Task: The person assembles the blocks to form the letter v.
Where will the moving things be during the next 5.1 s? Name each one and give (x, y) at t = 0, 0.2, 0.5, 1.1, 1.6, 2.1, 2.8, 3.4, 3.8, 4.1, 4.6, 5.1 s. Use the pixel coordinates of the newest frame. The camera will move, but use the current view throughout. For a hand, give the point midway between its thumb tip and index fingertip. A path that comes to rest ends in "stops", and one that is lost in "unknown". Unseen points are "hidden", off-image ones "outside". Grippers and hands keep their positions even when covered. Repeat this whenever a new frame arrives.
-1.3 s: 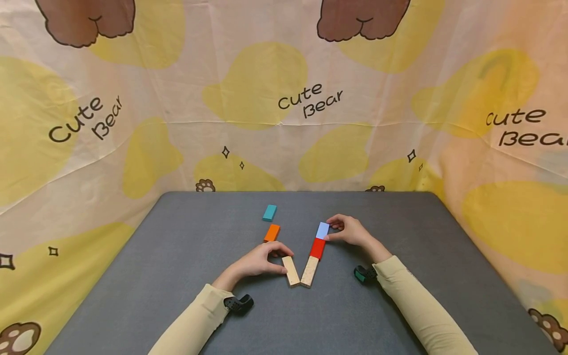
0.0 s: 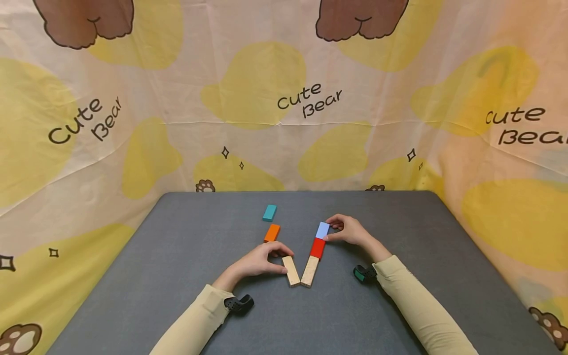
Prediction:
left hand: (287, 264) (287, 264) (287, 264) (283, 254) (274, 238) (269, 232) (268, 231) (269, 232) stops

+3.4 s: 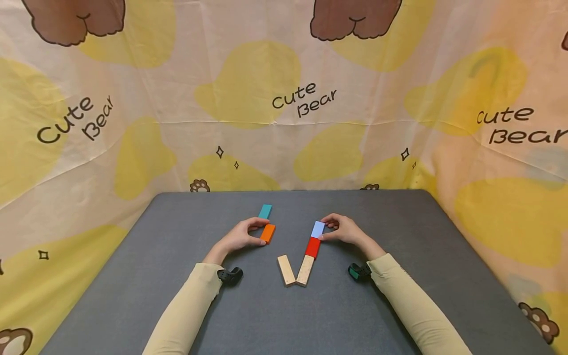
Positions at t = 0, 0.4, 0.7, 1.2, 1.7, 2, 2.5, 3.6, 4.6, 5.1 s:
orange block: (267, 234) (268, 234) (268, 234) (268, 233) (269, 233) (270, 233) (272, 236) (276, 238) (278, 242) (278, 244)
left hand: (264, 232) (264, 232) (265, 232) (266, 233) (267, 234) (268, 235) (270, 236) (273, 240) (276, 244) (276, 245)

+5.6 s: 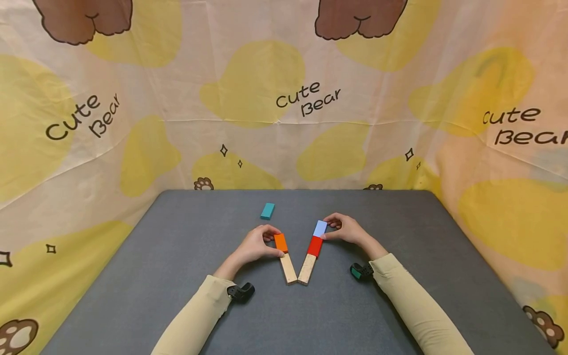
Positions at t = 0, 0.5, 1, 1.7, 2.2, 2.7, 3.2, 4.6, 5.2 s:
left hand: (279, 244) (279, 245) (279, 246) (279, 246) (279, 246) (279, 246) (279, 246) (274, 235) (266, 219)

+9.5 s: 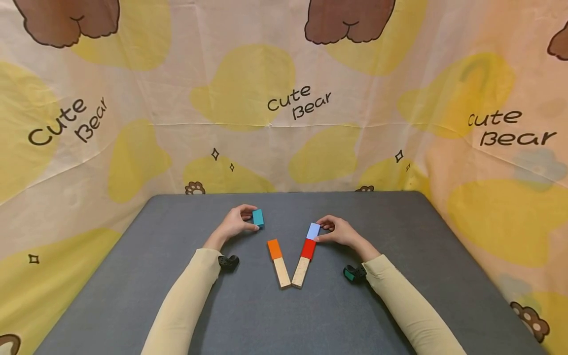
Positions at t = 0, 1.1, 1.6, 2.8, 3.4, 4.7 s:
teal block: (258, 217) (262, 217) (263, 219) (269, 224) (270, 226) (270, 229)
left hand: (255, 219) (258, 220) (260, 221) (266, 225) (266, 228) (267, 230)

